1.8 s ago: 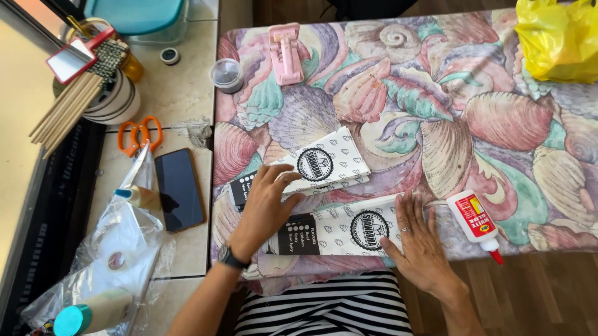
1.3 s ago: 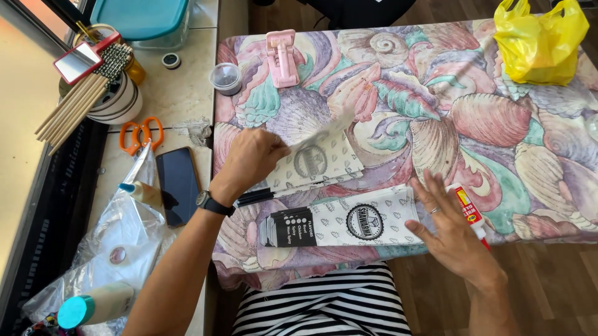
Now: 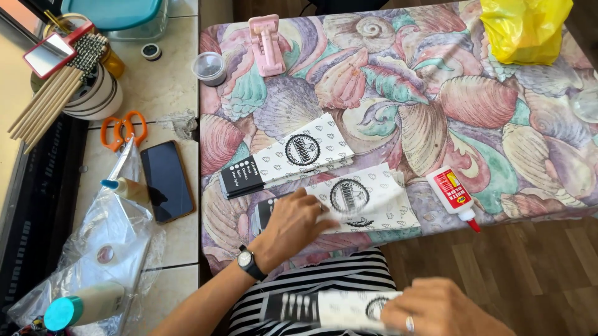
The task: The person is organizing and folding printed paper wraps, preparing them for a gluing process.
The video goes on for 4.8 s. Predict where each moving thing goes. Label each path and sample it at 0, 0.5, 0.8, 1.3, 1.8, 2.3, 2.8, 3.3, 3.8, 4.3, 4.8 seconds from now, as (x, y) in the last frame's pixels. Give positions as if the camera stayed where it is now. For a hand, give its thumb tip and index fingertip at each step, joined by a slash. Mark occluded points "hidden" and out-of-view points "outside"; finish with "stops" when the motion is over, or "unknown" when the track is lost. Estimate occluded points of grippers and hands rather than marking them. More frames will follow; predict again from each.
bunch of printed paper wraps: (346, 309) (343, 263) (338, 265) (341, 307) (354, 278) (345, 261) (341, 304) (356, 271) (347, 246) (355, 274) (369, 315)
printed paper wrap: hidden hidden hidden hidden hidden hidden (337, 182) (339, 196) (338, 194) hidden hidden
left hand: (337, 225)/(313, 224) (343, 252)/(341, 248) (352, 256)/(341, 253) (314, 169)/(309, 171) (340, 238)/(324, 234) (350, 260)/(342, 257) (314, 159)/(307, 164) (335, 227)/(317, 222) (343, 248)/(335, 242) (331, 184)/(305, 200) (329, 227)/(313, 219)
right hand: outside/(393, 324) (372, 262)/(365, 239) (368, 254)/(369, 241) outside (377, 269)/(380, 280) (371, 258)/(370, 248) outside/(345, 327) (384, 257)/(380, 265) (370, 245)/(370, 238) (372, 297)/(376, 297) (390, 328)/(392, 320)

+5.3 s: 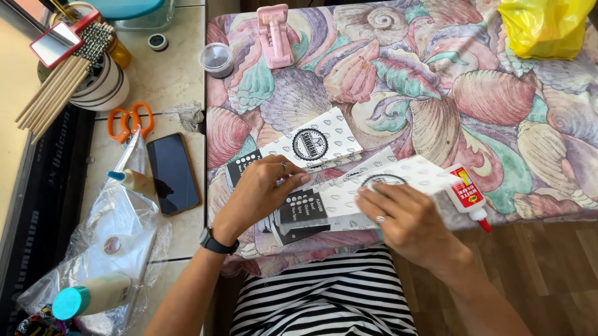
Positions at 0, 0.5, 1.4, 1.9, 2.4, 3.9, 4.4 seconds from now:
bunch of printed paper wraps: (364, 193) (344, 204) (344, 210) (344, 210) (344, 210) hidden hidden
bunch of printed paper wraps: hidden hidden (294, 151) (299, 147) (364, 163) (369, 257) (364, 258)
left hand: (309, 179)/(301, 180) (309, 232)/(326, 181) (339, 225)/(332, 185) (297, 170)/(277, 175) (350, 175)/(341, 177) (364, 265)/(350, 256) (358, 262)/(350, 257)
right hand: (385, 205)/(358, 202) (383, 230)/(342, 172) (380, 222)/(384, 184) (385, 226)/(390, 180) (418, 211)/(423, 182) (402, 255)/(397, 262) (379, 258)/(380, 250)

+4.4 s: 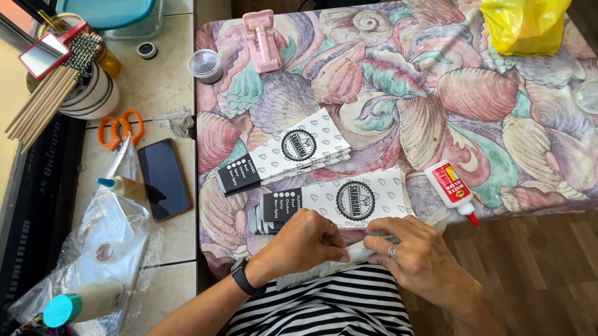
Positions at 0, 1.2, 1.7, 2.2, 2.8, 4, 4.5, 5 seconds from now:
bunch of printed paper wraps: (353, 254) (357, 259) (352, 253) (351, 288) (355, 261) (359, 260) (357, 257) (374, 313)
left hand: (348, 258)/(341, 254) (342, 254)/(335, 250) (349, 257)/(344, 253) (318, 171)/(310, 173) (347, 258)/(333, 245) (339, 229)/(328, 224) (337, 227)/(331, 227) (320, 190)/(316, 196)
right hand: (369, 253)/(369, 245) (364, 252)/(374, 250) (363, 249)/(367, 243) (354, 333)/(345, 310) (379, 259)/(372, 267) (378, 265)/(385, 273) (368, 273)/(376, 281) outside

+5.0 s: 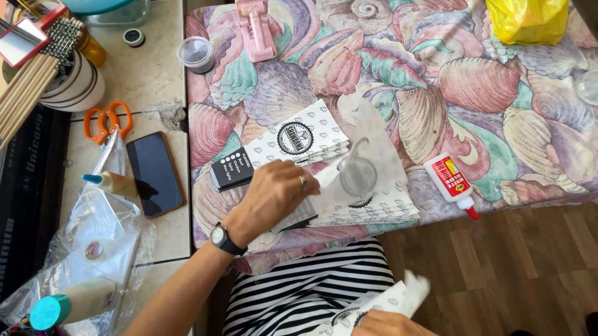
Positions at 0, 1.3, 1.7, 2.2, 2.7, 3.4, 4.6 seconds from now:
bunch of printed paper wraps: (374, 310) (350, 304) (364, 285) (354, 249) (348, 245) (359, 281) (340, 294)
left hand: (319, 184)/(315, 191) (309, 170)/(304, 175) (316, 214)/(321, 206) (342, 245)/(336, 245) (339, 230)/(334, 233) (317, 206)/(310, 202) (303, 159)/(296, 163)
right hand: (354, 335)/outside outside/(359, 328) (394, 283)/(379, 289) (366, 243)/(367, 240) (365, 249)/(379, 252) (375, 276)/(374, 287) (354, 334)/(345, 315)

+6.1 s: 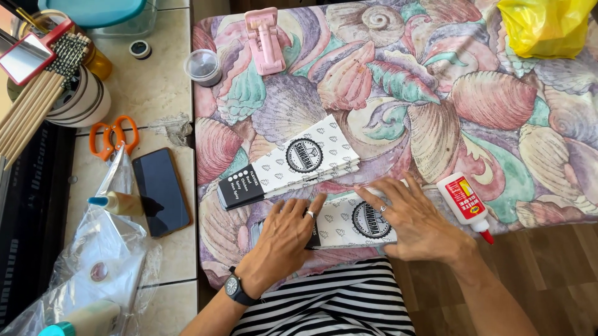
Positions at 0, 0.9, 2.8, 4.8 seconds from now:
stack of folded printed paper wraps: (338, 222) (338, 222) (338, 222) (262, 122)
bunch of printed paper wraps: (290, 162) (290, 162) outside (300, 284)
left hand: (312, 260)/(323, 193) (301, 201)/(301, 182) (336, 201)/(332, 208) (358, 290)/(346, 303)
right hand: (379, 256)/(357, 186) (387, 230)/(393, 190) outside (285, 112)/(276, 105)

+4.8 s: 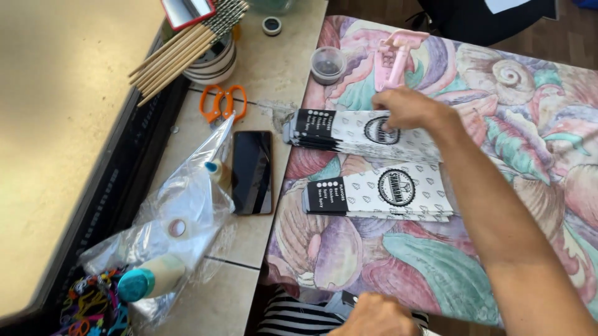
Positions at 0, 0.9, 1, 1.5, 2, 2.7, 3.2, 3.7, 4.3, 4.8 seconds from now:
bunch of printed paper wraps: (350, 306) (388, 260) (392, 270) outside (396, 302) outside (409, 333) (392, 307) outside (413, 287)
printed paper wrap: hidden hidden (411, 237) (407, 248) (412, 253) hidden hidden hidden hidden hidden
left hand: (399, 331)/outside (396, 251)/(387, 252) (381, 224)/(380, 227) (394, 272)/(385, 258) (397, 303)/(392, 299) (393, 223)/(386, 224) (401, 279)/(363, 265) (398, 308)/(391, 300) (383, 227)/(373, 227) (377, 239)/(370, 237)
right hand: (386, 130)/(377, 120) (421, 266)/(424, 264) (422, 300)/(427, 306) outside (430, 312)/(434, 299) outside outside (433, 319)/(440, 311) outside (495, 298)/(464, 286)

